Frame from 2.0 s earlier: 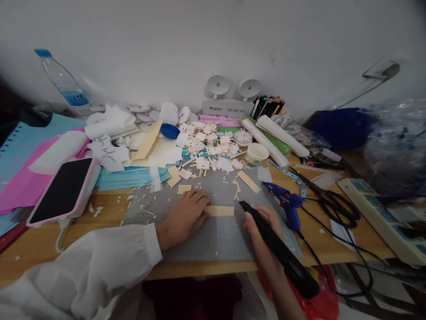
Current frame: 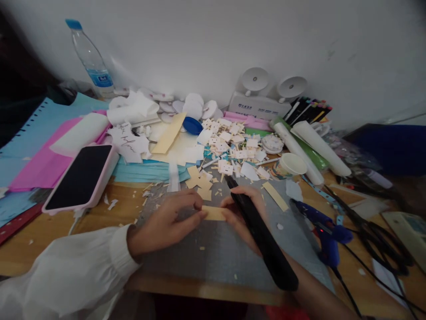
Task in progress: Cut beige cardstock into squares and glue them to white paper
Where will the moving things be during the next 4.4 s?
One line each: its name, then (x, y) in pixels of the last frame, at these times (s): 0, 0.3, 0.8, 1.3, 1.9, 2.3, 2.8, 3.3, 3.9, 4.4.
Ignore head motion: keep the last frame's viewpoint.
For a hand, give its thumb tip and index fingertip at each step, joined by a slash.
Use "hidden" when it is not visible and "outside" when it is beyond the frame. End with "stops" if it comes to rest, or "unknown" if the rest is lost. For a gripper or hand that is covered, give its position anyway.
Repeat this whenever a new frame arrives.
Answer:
black utility knife: (261, 234) (269, 220) (271, 222) (268, 222) (264, 218) (264, 219) (253, 234) (249, 234) stops
beige cardstock piece: (214, 213) (210, 221) (208, 223) stops
left hand: (206, 212)/(204, 218) (206, 214)/(197, 224) (215, 275)/(215, 236) (217, 300)/(222, 240) (221, 296)/(219, 239) (219, 292)/(220, 240) (220, 288)/(219, 240) (218, 289)/(220, 240) (218, 292)/(221, 240) (217, 294)/(222, 242)
right hand: (225, 210)/(234, 194) (238, 194)/(240, 185) (239, 194)/(240, 186) (238, 194)/(238, 186) (234, 194)/(235, 186) (234, 194)/(235, 186) (223, 213)/(219, 201) (224, 214)/(219, 200) (223, 215)/(218, 202) (224, 217)/(219, 204)

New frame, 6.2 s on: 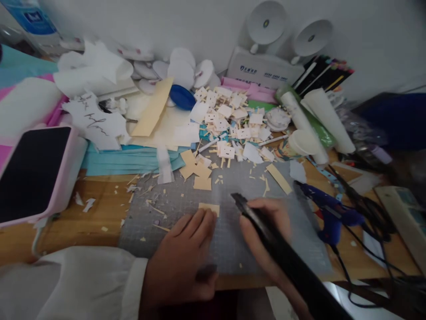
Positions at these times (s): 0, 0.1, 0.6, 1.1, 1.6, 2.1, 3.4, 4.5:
black utility knife: (285, 256) (270, 269) (251, 278) (245, 272) (239, 273) (234, 282) (298, 201) (303, 209)
left hand: (217, 272)/(216, 220) (214, 270)/(217, 220) (212, 265)/(218, 223) (211, 266)/(217, 219) (212, 266)/(218, 221) (216, 274)/(217, 222) (268, 251)/(334, 278) (240, 283)/(283, 252)
right hand: (243, 216)/(249, 207) (237, 226)/(243, 220) (221, 228)/(225, 218) (219, 227)/(221, 215) (217, 229)/(216, 221) (217, 247)/(216, 239) (276, 167)/(280, 162) (276, 173)/(264, 170)

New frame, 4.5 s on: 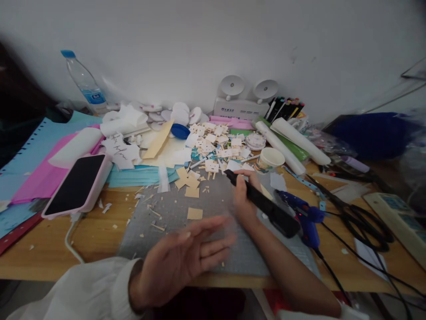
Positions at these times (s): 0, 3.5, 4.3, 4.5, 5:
black utility knife: (262, 204) (261, 204) (236, 193) (235, 189) (235, 189)
left hand: (194, 233)/(225, 217) (149, 208)/(184, 216) (101, 244)/(133, 261) (126, 255)/(132, 279) (166, 246)/(156, 271)
right hand: (239, 177)/(234, 176) (232, 176)/(234, 172) (237, 180)/(226, 173) (239, 180)/(225, 172) (169, 257)/(155, 252)

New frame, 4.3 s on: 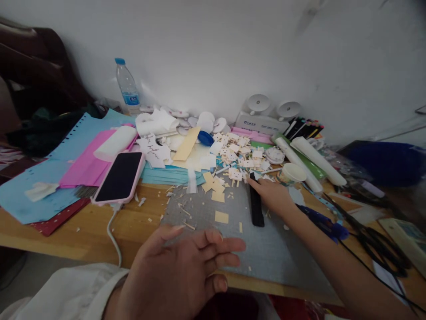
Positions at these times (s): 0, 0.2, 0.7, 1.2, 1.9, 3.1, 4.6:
black utility knife: (256, 201) (259, 193) stops
beige cardstock piece: (222, 217) (222, 217) (222, 217) (222, 217) (222, 217) (227, 210) (219, 206)
left hand: (187, 226)/(222, 241) (205, 238)/(216, 257) (223, 237)/(216, 258) (229, 237)/(202, 254) outside (224, 195)/(223, 197) (202, 168)/(201, 165)
right hand: (260, 189)/(249, 181) (264, 188)/(250, 180) (239, 244)/(226, 239) (279, 233)/(273, 238) (285, 250)/(278, 256) (237, 204)/(238, 213) (242, 200)/(248, 211)

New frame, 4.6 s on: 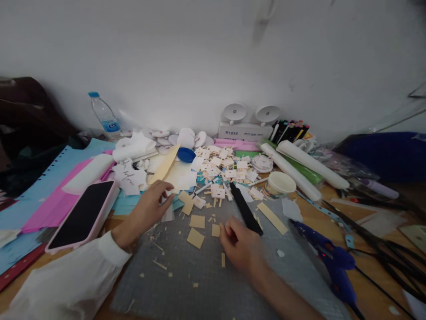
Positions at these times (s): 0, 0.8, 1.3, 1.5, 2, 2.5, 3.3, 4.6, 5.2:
blue hot glue gun: (329, 252) (329, 252) (329, 252) (329, 252) (329, 252) (329, 252) (329, 252) (327, 252) (390, 245)
beige cardstock piece: (195, 238) (195, 238) (211, 229) (214, 246) (199, 258) (199, 256) (202, 248) (196, 251) (188, 223)
small white paper piece: hidden (178, 207) (192, 257) (197, 251) (197, 260) (200, 258) (203, 252) (199, 249) (199, 249)
left hand: (175, 193)/(175, 190) (179, 202)/(174, 203) (196, 247)/(191, 250) (201, 241)/(196, 247) (199, 251)/(204, 250) (200, 256)/(203, 249) (198, 246)/(194, 247) (197, 255)/(200, 251) (186, 220)/(193, 225)
right hand: (222, 227)/(229, 241) (204, 248)/(204, 231) (222, 228)/(218, 233) (221, 231)/(221, 245) (208, 247)/(215, 259) (206, 250)/(212, 238) (206, 246)/(211, 244) (324, 270)/(337, 267) (326, 238)/(360, 248)

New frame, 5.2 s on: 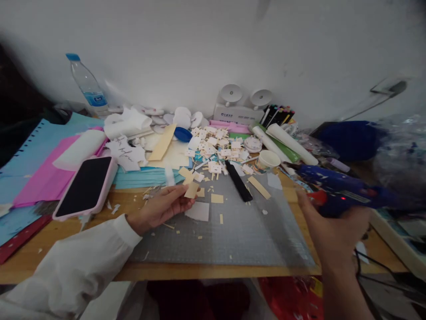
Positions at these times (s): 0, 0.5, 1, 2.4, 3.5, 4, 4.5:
blue hot glue gun: (339, 188) (236, 185) (232, 190) (231, 190) (229, 197) hidden hidden
beige cardstock piece: (192, 189) (188, 189) (190, 193) (190, 196) (189, 193) (191, 201) (190, 199)
left hand: (191, 187)/(196, 192) (184, 186)/(192, 186) (188, 194)/(197, 189) (188, 196)/(194, 191) (186, 193)/(192, 187) (188, 202)/(194, 196) (188, 200)/(193, 194)
right hand: (300, 191)/(321, 195) (227, 191)/(233, 191) (225, 195)/(228, 193) (227, 193)/(230, 194) (230, 201)/(228, 195) unknown

